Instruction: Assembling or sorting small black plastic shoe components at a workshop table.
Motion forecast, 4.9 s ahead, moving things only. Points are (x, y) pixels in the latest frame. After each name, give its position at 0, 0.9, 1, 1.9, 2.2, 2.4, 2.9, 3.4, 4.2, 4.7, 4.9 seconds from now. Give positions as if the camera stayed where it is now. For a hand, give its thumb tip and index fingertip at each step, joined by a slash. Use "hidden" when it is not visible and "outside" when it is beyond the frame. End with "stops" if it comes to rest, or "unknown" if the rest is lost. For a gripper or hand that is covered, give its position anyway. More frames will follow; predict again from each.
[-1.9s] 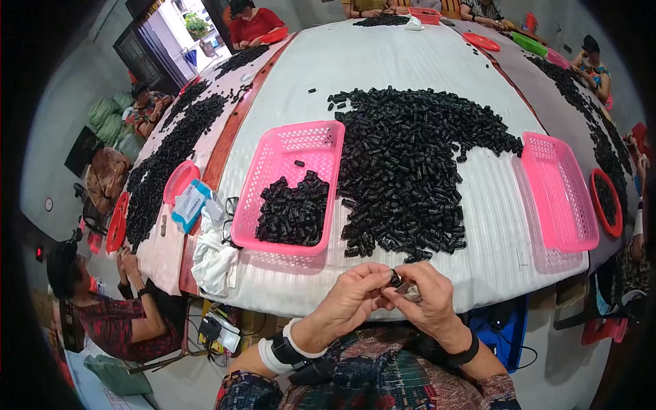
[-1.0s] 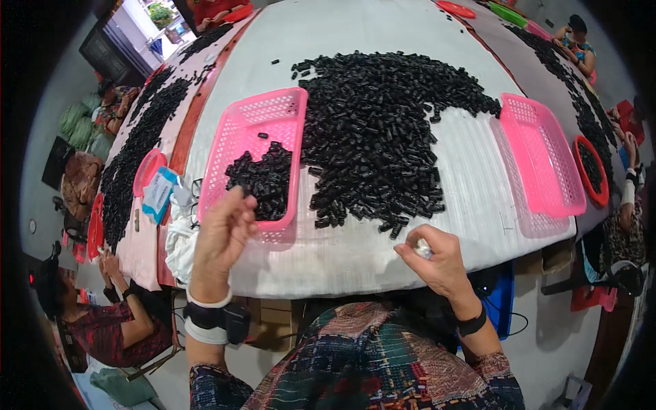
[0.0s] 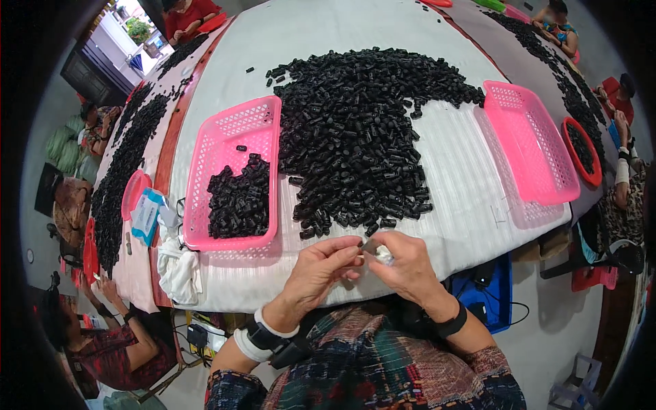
small black plastic component: (361, 247) (348, 247) (347, 247) (364, 254) (367, 246) (364, 243) (366, 239) (353, 243) stops
small blade with white wrapped handle: (378, 251) (367, 281) (367, 281) (380, 265) (394, 260) (392, 262) (390, 264) (373, 271) (370, 267) stops
left hand: (349, 250)/(356, 246) (340, 245)/(355, 249) (340, 246)/(354, 249) (354, 249)/(360, 248) (356, 246)/(372, 249) (357, 246)/(370, 248) (358, 239)/(370, 242) (346, 243)/(360, 245) (344, 240)/(357, 244) (340, 241)/(353, 247) (342, 240)/(351, 245)
right hand: (373, 255)/(376, 242) (352, 265)/(356, 242) (352, 265)/(357, 243) (362, 271)/(359, 241) (365, 264)/(365, 235) (365, 264)/(364, 237) (368, 254)/(370, 232) (356, 259)/(359, 241) stops

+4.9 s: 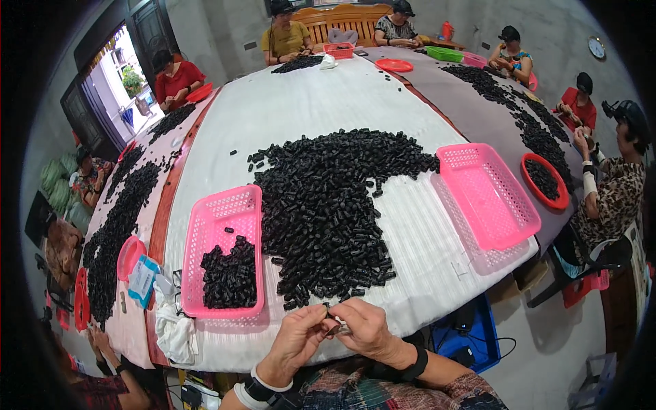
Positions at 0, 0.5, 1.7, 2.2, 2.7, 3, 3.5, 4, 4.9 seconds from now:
small black plastic component: (327, 309) (327, 314) (330, 326) (328, 325) (330, 321) (331, 326) (333, 328) (335, 321) (327, 327)
small blade with white wrapped handle: (341, 327) (340, 331) (333, 318) (331, 318) (331, 322) (333, 315) (334, 319) (343, 313) hidden
left hand: (318, 309)/(326, 313) (317, 311)/(329, 316) (321, 320)/(332, 318) (321, 319)/(329, 319) (323, 318)/(331, 317) (324, 319)/(333, 318) (325, 321)/(336, 320) (327, 316)/(336, 316) (320, 325)/(329, 326)
right hand: (329, 326)/(335, 311) (328, 332)/(335, 315) (338, 317)/(342, 321) (335, 317)/(343, 321) (337, 320)/(344, 324) (338, 316)/(344, 320) (338, 318)/(344, 323) (344, 317)/(346, 319) (346, 331)/(343, 326)

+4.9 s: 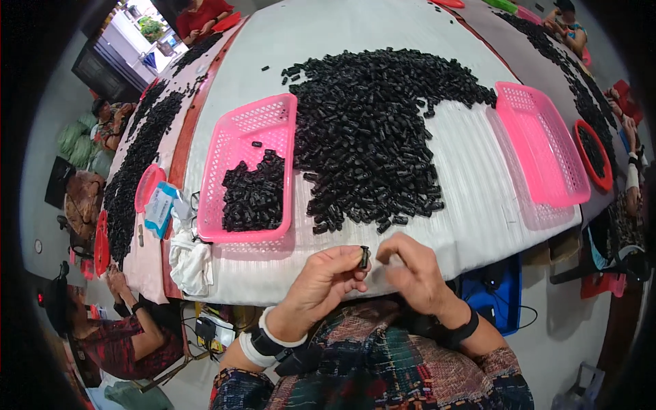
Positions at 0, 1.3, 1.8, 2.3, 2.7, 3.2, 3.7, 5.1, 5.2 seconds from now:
small blade with white wrapped handle: hidden (374, 251) (370, 255) (372, 254) (410, 257) (382, 285) (381, 291) (366, 250) (366, 251)
right hand: (387, 264)/(384, 259) (381, 252)/(383, 256) (377, 253)/(384, 260) (378, 254)/(385, 261) (387, 261)/(393, 240) (370, 269)/(374, 252) (375, 275)/(371, 255) (372, 251)/(376, 255) (371, 251)/(377, 255)

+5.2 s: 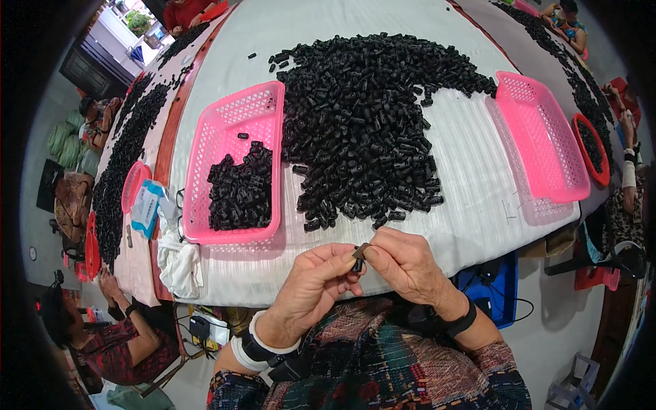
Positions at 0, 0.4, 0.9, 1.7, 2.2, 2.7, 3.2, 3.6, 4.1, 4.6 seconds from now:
small black plastic component: (359, 263) (359, 250) (367, 263) (360, 271) (360, 271) (360, 256) (368, 274) (362, 253) stops
small blade with white wrapped handle: (362, 251) (365, 250) (397, 253) (370, 255) (363, 258) (381, 257) (399, 260) (403, 247) (397, 274) (399, 278)
left hand: (348, 255)/(360, 254) (350, 248)/(360, 247) (355, 261)/(364, 264) (350, 262)/(361, 262) (350, 263)/(360, 260) (349, 252)/(360, 253) (359, 269)/(367, 272) (348, 250)/(361, 245) (346, 249)/(359, 246) (348, 247)/(366, 247)
right hand: (367, 252)/(374, 256) (370, 253)/(374, 258) (369, 274)/(371, 254) (378, 257)/(375, 260) (370, 260)/(378, 264) (376, 257)/(375, 258) (370, 279)/(368, 267) (376, 247)/(376, 250) (363, 275)/(367, 246) (368, 270)/(377, 256)

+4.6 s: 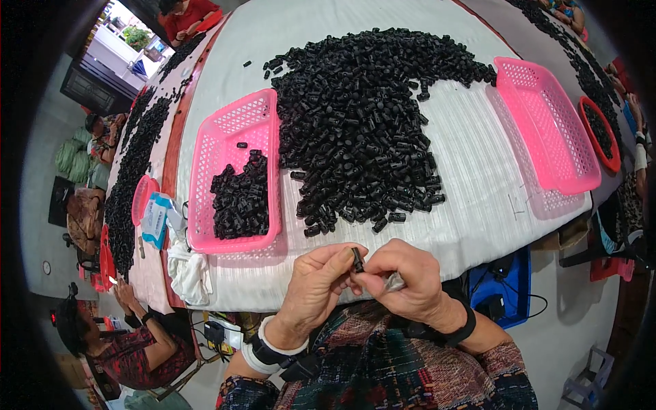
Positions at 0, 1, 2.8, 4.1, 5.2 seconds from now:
small blade with white wrapped handle: (394, 283) (356, 256) (362, 256) (360, 257) (375, 273)
left hand: (344, 252)/(363, 252) (342, 255)/(359, 249) (348, 252)/(361, 255) (349, 248)/(363, 250) (351, 269)/(353, 254)
right hand: (363, 275)/(370, 262) (362, 255)/(374, 262) (367, 260)/(374, 267) (370, 258)/(379, 264) (370, 274)/(355, 247)

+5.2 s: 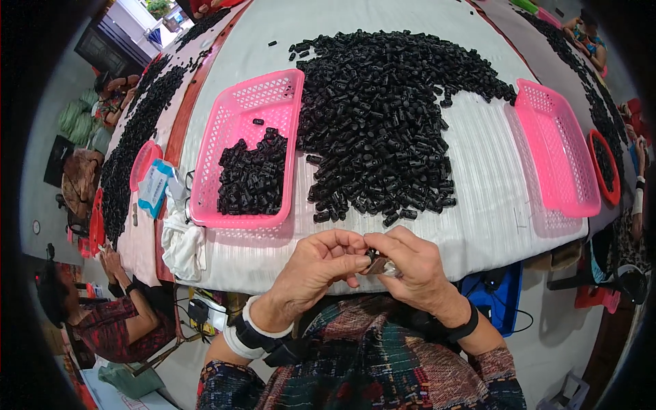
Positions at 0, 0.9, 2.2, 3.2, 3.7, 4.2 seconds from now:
small blade with white wrapped handle: (384, 266) (397, 276) (374, 248) stops
left hand: (363, 259)/(365, 245) (364, 241)/(382, 241) (357, 248)/(368, 246) (359, 242)/(368, 243) (361, 250)/(371, 249) (362, 250)/(372, 249)
right hand: (379, 266)/(369, 238) (372, 259)/(383, 235) (380, 247)/(381, 252) stops

